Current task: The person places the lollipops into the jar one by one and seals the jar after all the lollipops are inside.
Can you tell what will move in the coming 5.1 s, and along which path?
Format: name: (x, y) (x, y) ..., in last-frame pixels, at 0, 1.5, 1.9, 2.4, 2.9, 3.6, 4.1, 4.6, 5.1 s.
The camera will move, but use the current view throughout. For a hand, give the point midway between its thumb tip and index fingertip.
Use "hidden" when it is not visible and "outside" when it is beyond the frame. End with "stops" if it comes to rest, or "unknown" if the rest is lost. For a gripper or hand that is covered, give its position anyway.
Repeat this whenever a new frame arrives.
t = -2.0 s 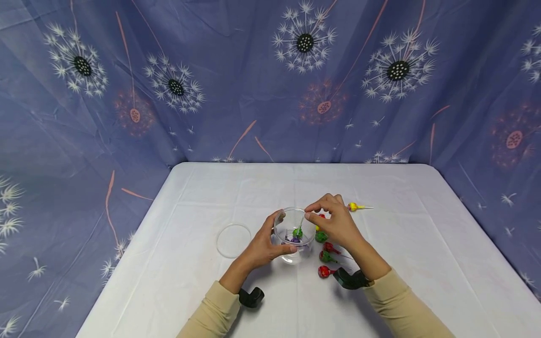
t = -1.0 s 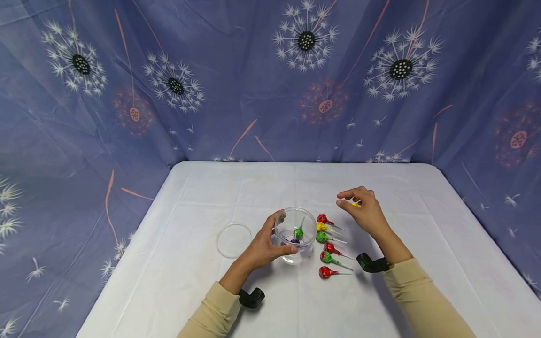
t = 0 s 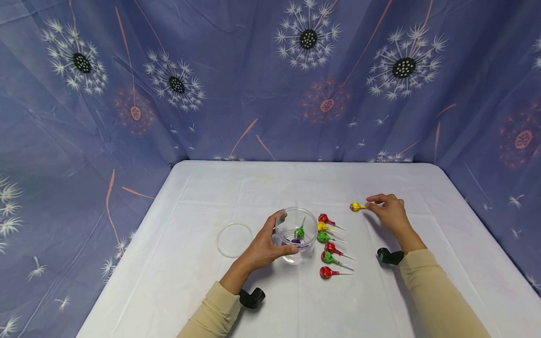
yellow lollipop: (358, 207) (357, 206) (355, 206) (355, 208) (349, 206) (331, 206) (312, 214) (298, 222) (294, 225)
right hand: (374, 202) (376, 208) (374, 204) (367, 200) (356, 196) (337, 195) (318, 202) (302, 212) (296, 217)

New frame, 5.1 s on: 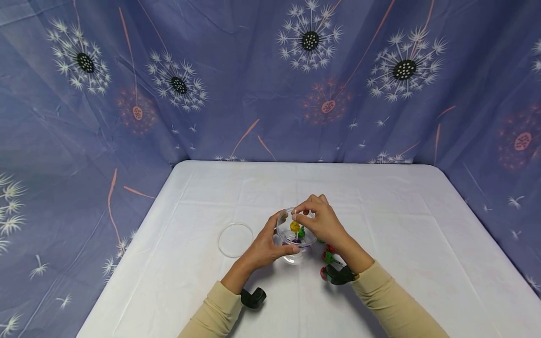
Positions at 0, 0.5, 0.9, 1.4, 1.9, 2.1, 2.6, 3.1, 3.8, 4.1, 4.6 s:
right hand: (297, 217) (297, 217) (304, 214) (323, 216) (341, 232) (344, 243) (347, 268) (347, 275) (348, 277) (345, 274) (335, 269)

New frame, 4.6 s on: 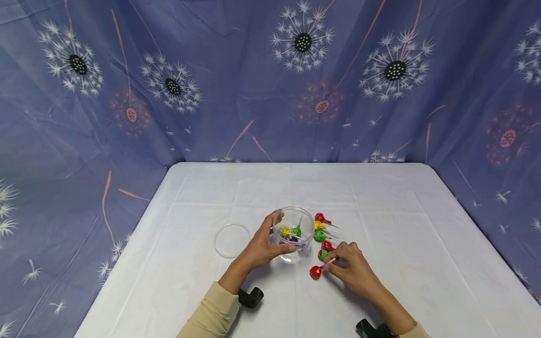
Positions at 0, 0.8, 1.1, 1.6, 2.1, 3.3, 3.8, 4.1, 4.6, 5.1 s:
red lollipop: (317, 271) (323, 248) (322, 231) (307, 219) (293, 230) (294, 253) stops
right hand: (331, 266) (328, 244) (328, 225) (311, 211) (294, 223) (293, 230) (315, 219) (328, 223) (344, 237) (346, 259)

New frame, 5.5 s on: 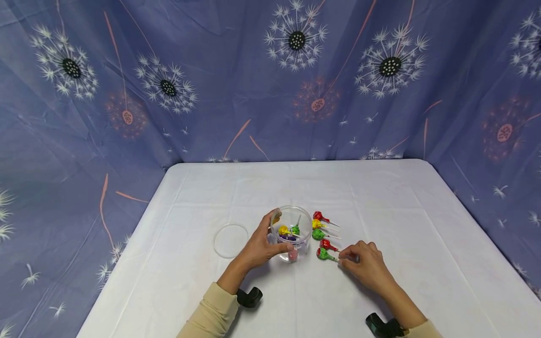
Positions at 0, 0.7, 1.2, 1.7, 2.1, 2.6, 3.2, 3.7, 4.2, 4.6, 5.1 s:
green lollipop: (325, 254) (325, 255) (323, 254) (331, 255) (328, 232) (309, 218) (287, 225) (283, 232) (283, 253) stops
right hand: (345, 261) (344, 262) (342, 255) (339, 248) (337, 225) (316, 210) (292, 217) (288, 225) (287, 227) (299, 221) (327, 226)

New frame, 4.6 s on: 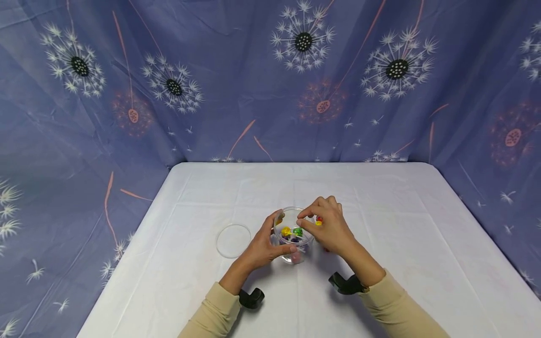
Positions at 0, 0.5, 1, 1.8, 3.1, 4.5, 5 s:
red lollipop: (326, 250) (326, 250) (326, 250) (326, 250) (331, 245) (305, 218) (289, 226)
right hand: (303, 223) (331, 228) (345, 246) (349, 255) (346, 244) (310, 209) (292, 217)

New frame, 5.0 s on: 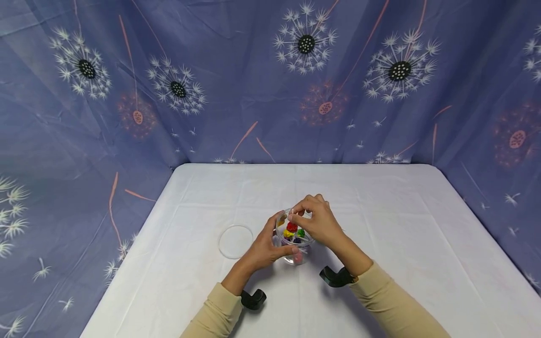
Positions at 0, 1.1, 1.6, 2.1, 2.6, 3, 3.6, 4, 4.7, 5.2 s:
green lollipop: (324, 238) (324, 238) (324, 238) (324, 238) (324, 238) (324, 238) (326, 238) (334, 242) (327, 219) (316, 214)
right hand: (294, 218) (293, 222) (316, 215) (340, 226) (346, 238) (345, 242) (345, 240) (345, 236) (336, 211) (323, 204)

